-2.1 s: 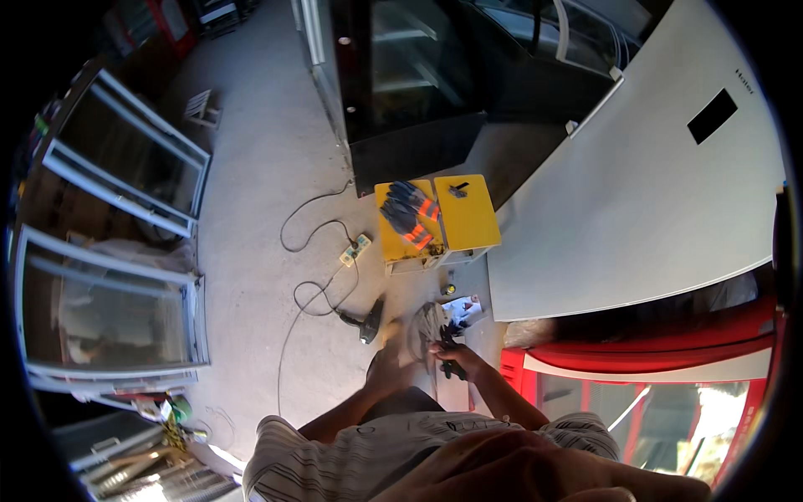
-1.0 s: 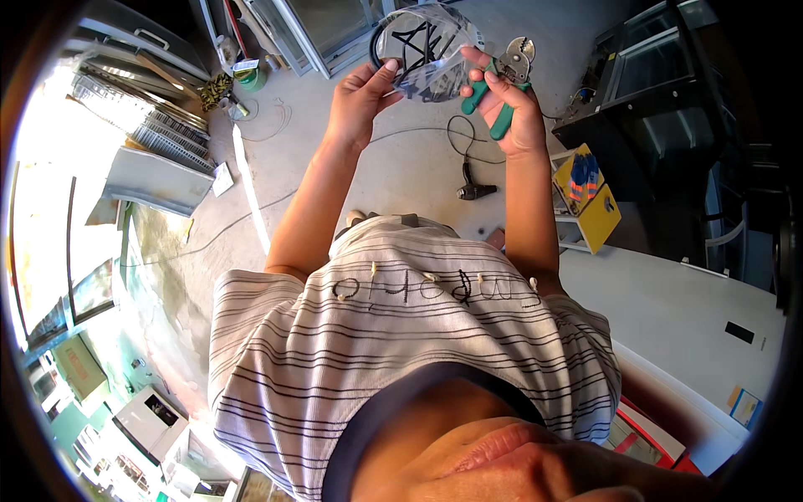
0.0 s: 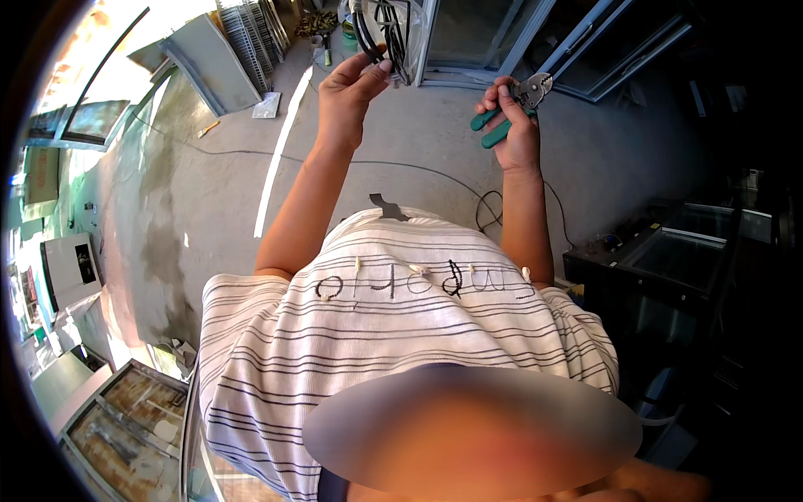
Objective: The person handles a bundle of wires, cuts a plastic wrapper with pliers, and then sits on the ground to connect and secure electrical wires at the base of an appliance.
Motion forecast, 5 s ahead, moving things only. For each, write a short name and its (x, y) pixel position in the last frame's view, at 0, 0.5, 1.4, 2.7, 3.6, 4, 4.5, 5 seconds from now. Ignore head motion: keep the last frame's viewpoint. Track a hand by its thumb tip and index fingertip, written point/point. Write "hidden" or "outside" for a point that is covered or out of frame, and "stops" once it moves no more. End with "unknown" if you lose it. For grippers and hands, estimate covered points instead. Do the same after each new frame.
clear plastic bag of black wire-like tubing: (386, 35) (421, 47) (393, 48) (419, 61) (411, 65) (423, 74) (421, 73) (370, 68)
green-handled pliers: (517, 105) (484, 71) (541, 112) (464, 153) (518, 129) (533, 126) (515, 123) (541, 129)
left hand: (386, 65)/(381, 50) (407, 91)/(407, 76) (363, 70)/(364, 60) (453, 139)/(477, 124) (302, 60)/(324, 49) (318, 78)/(355, 65) (346, 88)/(390, 77) (348, 93)/(366, 87)
right hand: (502, 87)/(496, 83) (454, 65)/(455, 61) (533, 92)/(525, 75) (457, 111)/(460, 97) (500, 111)/(505, 100) (518, 107)/(523, 99) (498, 102)/(500, 91) (522, 108)/(520, 102)

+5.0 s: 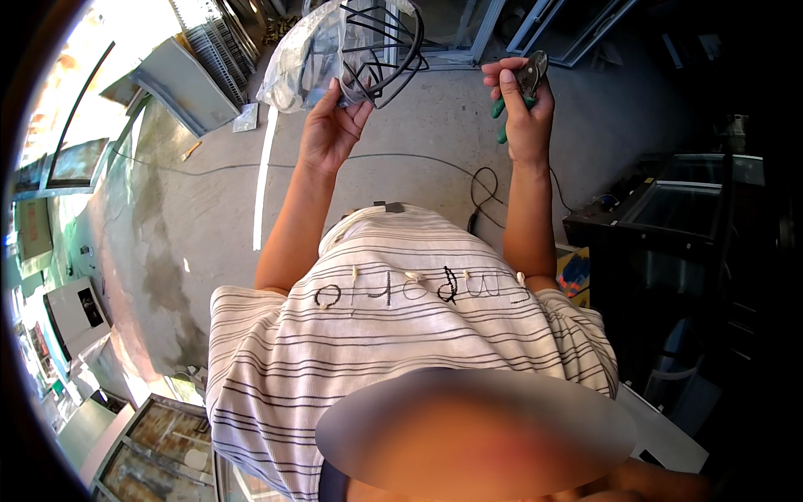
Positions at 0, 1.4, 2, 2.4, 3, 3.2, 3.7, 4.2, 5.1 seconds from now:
clear plastic bag of black wire-like tubing: (345, 55) (344, 72) (319, 75) (392, 71) (386, 100) (369, 84) (356, 70) (349, 57) (350, 60)
green-handled pliers: (524, 88) (524, 77) (526, 53) (446, 45) (408, 64) (493, 50) (457, 142) (424, 117) (408, 115)
left hand: (326, 83)/(344, 75) (321, 92)/(331, 90) (337, 83)/(265, 63) (367, 59)/(382, 54) (366, 63)/(368, 74) (343, 63)/(344, 70) (343, 62)/(337, 69) (361, 69)/(349, 72) (371, 78)/(361, 78)
right hand: (502, 70)/(500, 65) (507, 54)/(512, 51) (500, 31)/(503, 34) (413, 54)/(429, 41) (420, 62)/(401, 43) (518, 22)/(473, 13) (465, 122)/(422, 136) (412, 131)/(386, 125) (402, 124)/(381, 119)

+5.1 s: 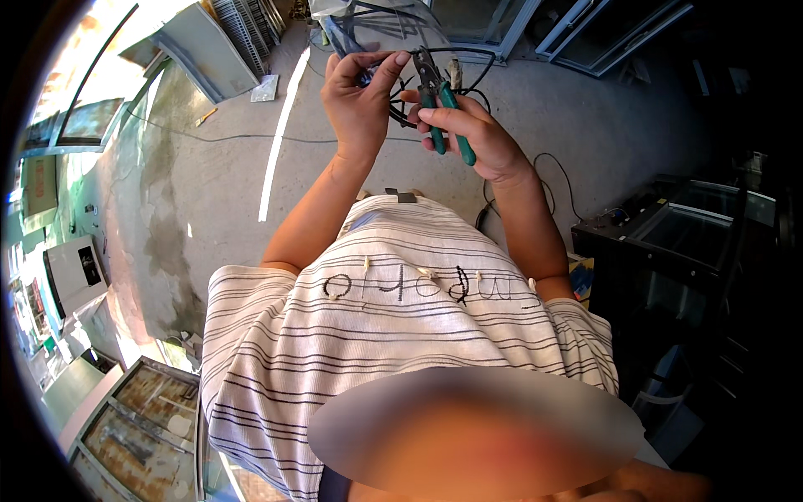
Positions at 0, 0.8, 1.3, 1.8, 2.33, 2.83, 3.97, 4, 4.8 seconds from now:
clear plastic bag of black wire-like tubing: (383, 38) (383, 37) (407, 77) (377, 93) (406, 156) (402, 158) (401, 126) (403, 122) (426, 128)
green-handled pliers: (437, 100) (441, 98) (462, 112) (454, 116) (449, 116) (453, 118) (451, 118) (453, 117) (485, 64)
left hand: (402, 59)/(392, 58) (397, 62)/(384, 60) (387, 72)/(398, 65) (368, 61)/(369, 24) (407, 95)/(430, 89) (401, 123)/(423, 99) (404, 95)/(414, 76) (402, 91)/(411, 71) (414, 98)/(430, 75)
right hand: (429, 109)/(407, 102) (428, 109)/(411, 104) (455, 130)/(437, 123) (449, 137)/(437, 134) (450, 144)/(441, 134) (448, 143)/(441, 143) (444, 137)/(437, 133) (446, 138)/(439, 132) (458, 73)/(464, 61)

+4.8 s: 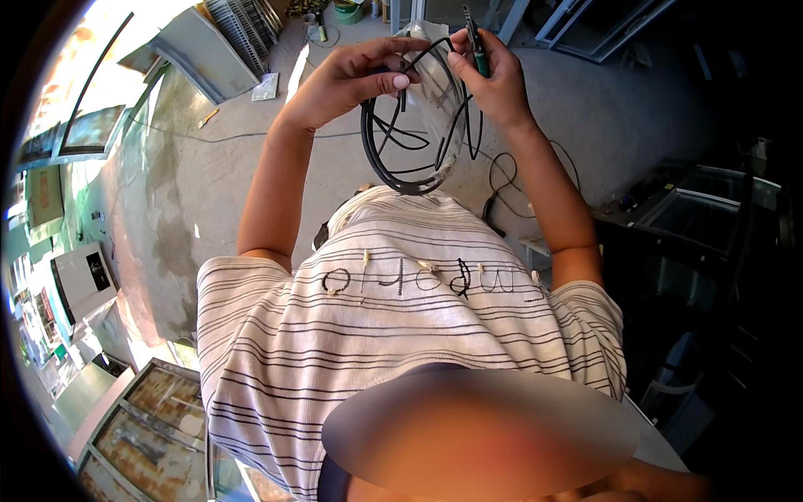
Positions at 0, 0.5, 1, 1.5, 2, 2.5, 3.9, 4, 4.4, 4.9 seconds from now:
clear plastic bag of black wire-like tubing: (420, 110) (425, 112) (435, 113) (439, 111) (438, 110) (417, 101) (401, 109) (396, 106) (373, 103) (350, 74)
green-handled pliers: (477, 45) (470, 32) (445, 31) (444, 33) (454, 28) (464, 74) (439, 82) (438, 80) (412, 80) (424, 53)
left hand: (406, 81)/(421, 57) (408, 56)/(418, 57) (414, 52)/(424, 52) (421, 52)/(425, 48) (420, 55)/(426, 48) (410, 61)/(412, 44) (404, 86)/(410, 74) (399, 85)/(406, 71) (368, 86)/(373, 77) (342, 49)/(347, 38)
right hand: (450, 56)/(455, 43) (449, 42)/(452, 33) (445, 39)/(453, 27) (438, 35)/(455, 25) (436, 37)/(447, 20) (455, 88)/(455, 93) (433, 100)/(439, 97) (430, 100)/(432, 96) (397, 97)/(406, 104) (411, 66)/(414, 74)

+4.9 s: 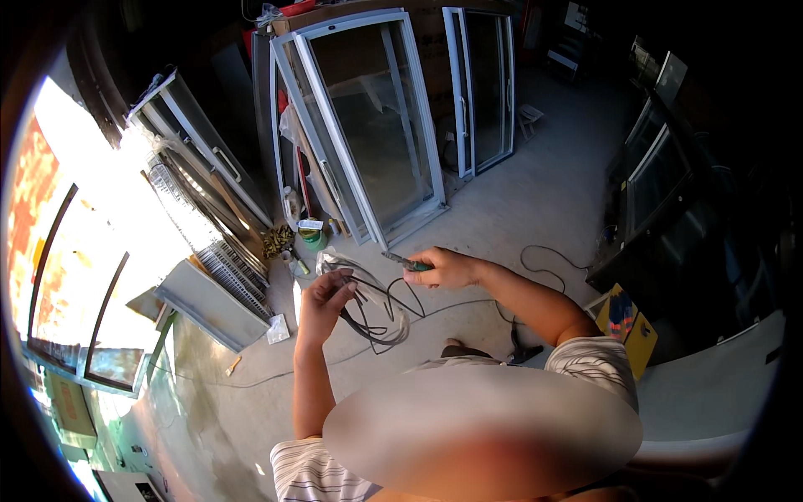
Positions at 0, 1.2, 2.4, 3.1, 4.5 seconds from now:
clear plastic bag of black wire-like tubing: (366, 301) (396, 112) outside outside outside
green-handled pliers: (408, 262) (439, 125) hidden hidden (319, 7)
left hand: (353, 285)/(351, 275) (408, 114)/(403, 107) (296, 126)/(290, 127) (303, 129)/(296, 131) (306, 136)/(300, 139)
right hand: (405, 277)/(409, 280) (430, 114)/(428, 121) outside outside (312, 11)/(314, 7)

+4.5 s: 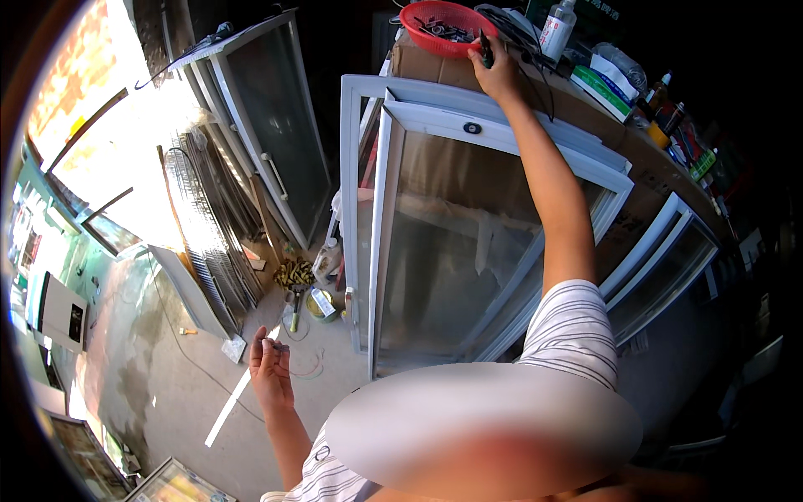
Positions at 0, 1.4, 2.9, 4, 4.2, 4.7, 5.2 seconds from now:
green-handled pliers: (486, 50) (472, 52) (166, 371) (110, 363) (112, 357) (100, 337) (88, 324)
left hand: (263, 341)/(262, 328) (417, 14)/(408, 9) (143, 415)/(148, 406) (88, 426)/(88, 423) (64, 382)/(66, 379) (81, 365)/(84, 368) (85, 359)/(88, 361)
right hand: (467, 51)/(477, 45) (463, 51)/(473, 41) (160, 373)/(160, 375) (108, 366)/(110, 364) (112, 361)/(114, 357) (99, 338)/(103, 337) (88, 323)/(89, 321)

